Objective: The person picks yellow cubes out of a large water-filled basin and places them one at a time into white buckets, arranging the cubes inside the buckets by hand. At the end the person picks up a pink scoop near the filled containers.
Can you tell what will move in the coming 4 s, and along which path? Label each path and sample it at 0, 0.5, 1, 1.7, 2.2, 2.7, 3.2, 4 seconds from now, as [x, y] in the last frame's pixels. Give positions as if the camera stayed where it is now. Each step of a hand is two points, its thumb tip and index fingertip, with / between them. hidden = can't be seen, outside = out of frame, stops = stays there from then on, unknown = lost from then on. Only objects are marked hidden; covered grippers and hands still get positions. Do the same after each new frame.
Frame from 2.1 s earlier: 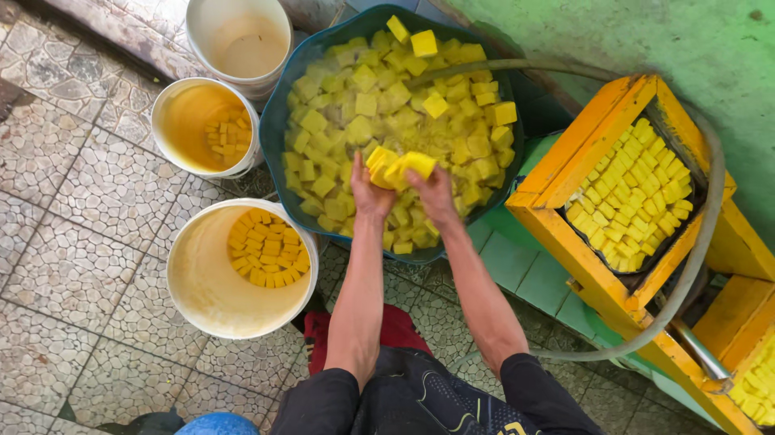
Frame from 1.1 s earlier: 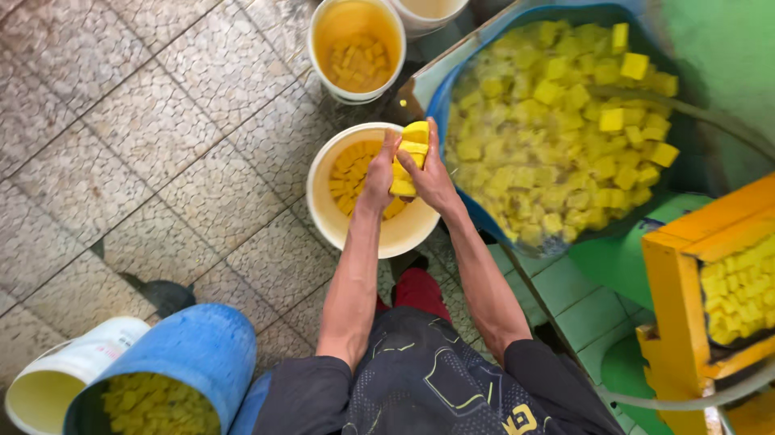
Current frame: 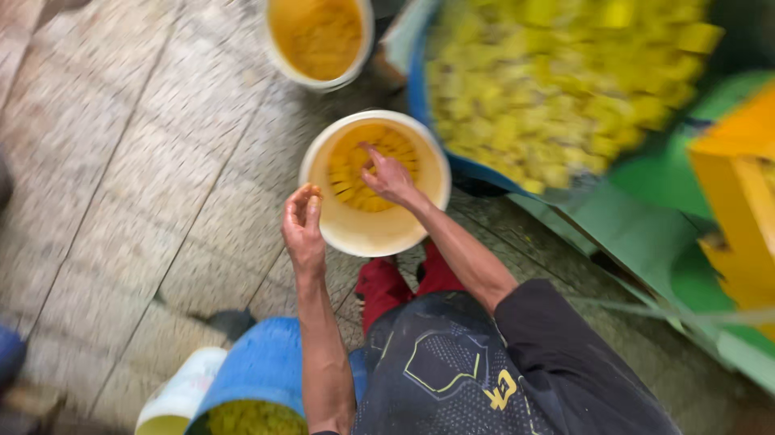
stack of yellow cubes: hidden hidden hidden [546, 116] [548, 128] [525, 133] [536, 116] [521, 100]
left hand: [319, 200]/[314, 187] [521, 152]/[527, 134] [522, 151]/[529, 136] [541, 107]/[548, 96] [530, 94]/[553, 98] [519, 104]/[536, 106] [526, 89]/[544, 89] [505, 84]/[526, 63]
right hand: [367, 172]/[363, 138] [574, 156]/[584, 142] [564, 148]/[565, 143] [578, 142]/[586, 130] [546, 141]/[572, 114] [573, 96]/[579, 85] [587, 113]/[591, 90] [609, 71]/[627, 57]

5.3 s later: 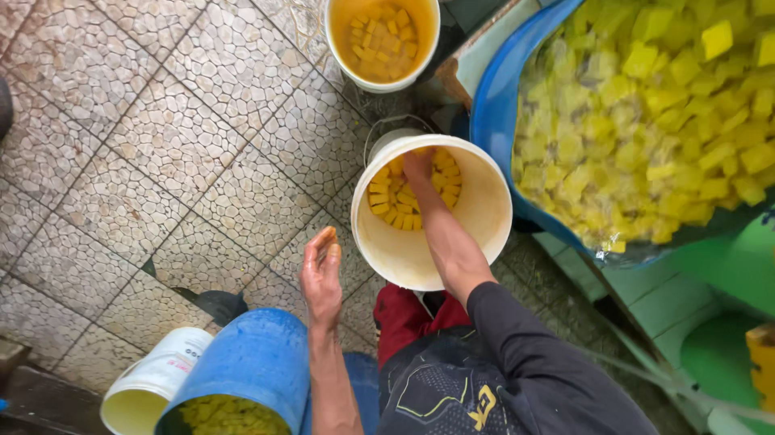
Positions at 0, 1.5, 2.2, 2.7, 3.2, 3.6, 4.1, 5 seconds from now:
stack of yellow cubes: hidden [663, 151] [608, 91] [599, 84] [598, 68] [560, 104] [550, 116] [407, 221]
left hand: [337, 245]/[331, 228] [584, 133]/[587, 126] [616, 57]/[622, 57] [592, 48]/[614, 57] [582, 33]/[615, 42] [556, 80]/[569, 76] [511, 99]/[548, 84] [304, 213]/[299, 195]
right hand: [400, 133]/[418, 123] [657, 145]/[669, 130] [697, 61]/[718, 49] [670, 0]/outside outside [706, 34]/[723, 10] [649, 115]/[661, 92] [388, 208]/[400, 205]

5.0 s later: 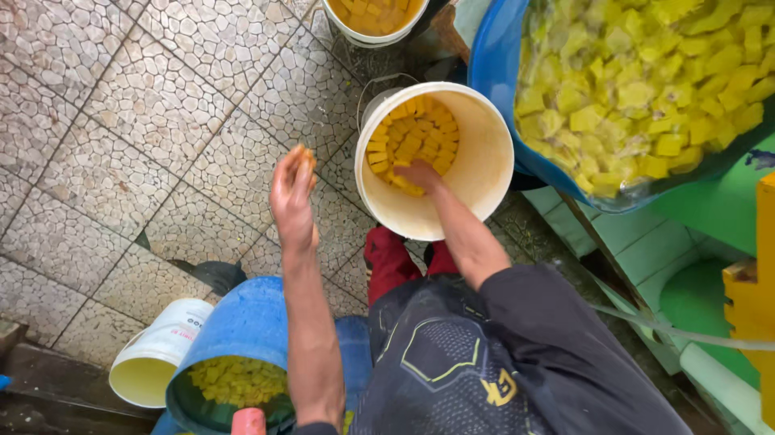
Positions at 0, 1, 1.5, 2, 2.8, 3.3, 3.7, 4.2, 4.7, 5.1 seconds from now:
stack of yellow cubes: hidden hidden [594, 7] [575, 19] outside outside [559, 12] [526, 79] [474, 133] [428, 145]
left hand: [306, 167]/[299, 150] [611, 48]/outside outside outside outside outside outside [495, 55]/[530, 45] [431, 105]/[472, 94] [390, 136]/[402, 123]
right hand: [386, 166]/[397, 164] outside outside outside outside outside outside [669, 59]/[684, 45] [482, 168]/[497, 119] [422, 145]/[413, 131]

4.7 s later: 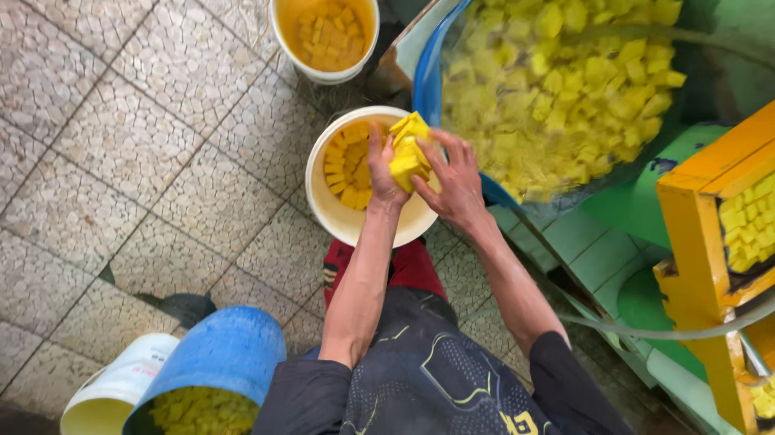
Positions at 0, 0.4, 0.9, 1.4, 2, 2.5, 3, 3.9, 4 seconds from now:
stack of yellow cubes: [409, 151] [373, 165] hidden hidden hidden hidden hidden hidden hidden
stack of yellow cubes: hidden hidden hidden hidden hidden [566, 157] [520, 128] [491, 122] [488, 125]
left hand: [371, 129]/[408, 119] [336, 156]/[350, 147] [253, 256]/[254, 245] [301, 182]/[301, 172] [502, 195]/[495, 176] [522, 152]/[515, 155] [523, 105]/[527, 111] [483, 97]/[501, 108] [481, 102]/[497, 109]
right hand: [417, 181]/[423, 138] [366, 164]/[360, 154] [373, 192]/[383, 172] [385, 173]/[394, 151] [550, 172]/[557, 161] [557, 159]/[571, 145] [561, 141]/[581, 136] [579, 92]/[586, 73] [577, 91]/[580, 78]

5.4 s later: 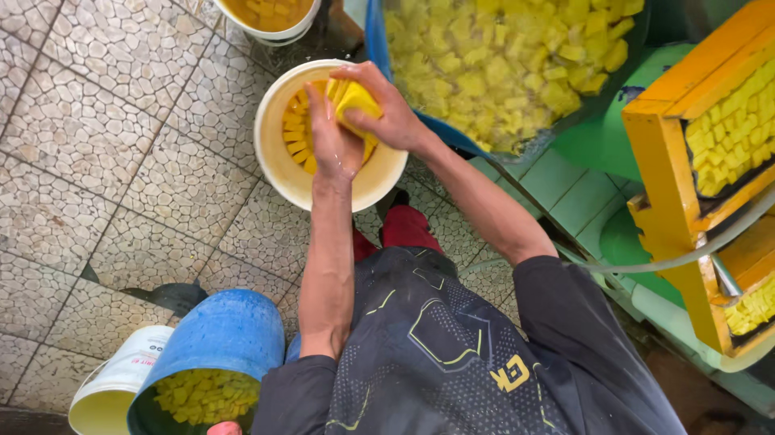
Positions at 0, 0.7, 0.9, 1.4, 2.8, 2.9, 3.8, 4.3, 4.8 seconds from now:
small stack of yellow cubes: hidden hidden hidden hidden [424, 112] [384, 135] hidden hidden hidden
left hand: [305, 90]/[345, 70] [197, 239]/[207, 228] [218, 246]/[224, 238] [409, 108]/[408, 92] [416, 98]/[427, 83] [377, 123]/[383, 103] [331, 109]/[334, 81] [439, 114]/[438, 100] [438, 90]/[430, 79]
right hand: [349, 114]/[338, 74] [346, 116]/[343, 104] [345, 117]/[341, 100] [470, 78]/[478, 67] [417, 127]/[444, 87] [379, 146]/[392, 108] [329, 93]/[333, 83] [492, 93]/[504, 81] [491, 64]/[498, 59]

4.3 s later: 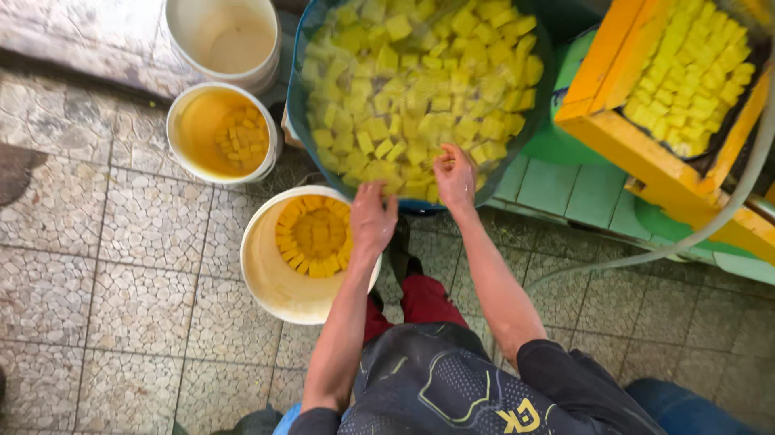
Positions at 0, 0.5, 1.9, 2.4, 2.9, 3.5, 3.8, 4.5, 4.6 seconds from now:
stack of yellow cubes: hidden hidden [425, 123] [391, 129] [397, 146] [376, 145] [323, 186] [298, 243] [297, 242]
left hand: [388, 196]/[382, 185] [391, 166]/[381, 160] [402, 109]/[413, 98] [367, 128]/[382, 115] [374, 142]/[386, 131] [338, 143]/[362, 124] [286, 181]/[312, 155] [244, 260]/[230, 243] [233, 282]/[220, 265]
right hand: [427, 157]/[435, 142] [420, 131]/[425, 123] [455, 105]/[462, 90] [420, 82]/[436, 43] [427, 81]/[433, 75] [402, 139]/[405, 134] [339, 201]/[333, 169] [285, 237]/[291, 213] [284, 242]/[289, 210]

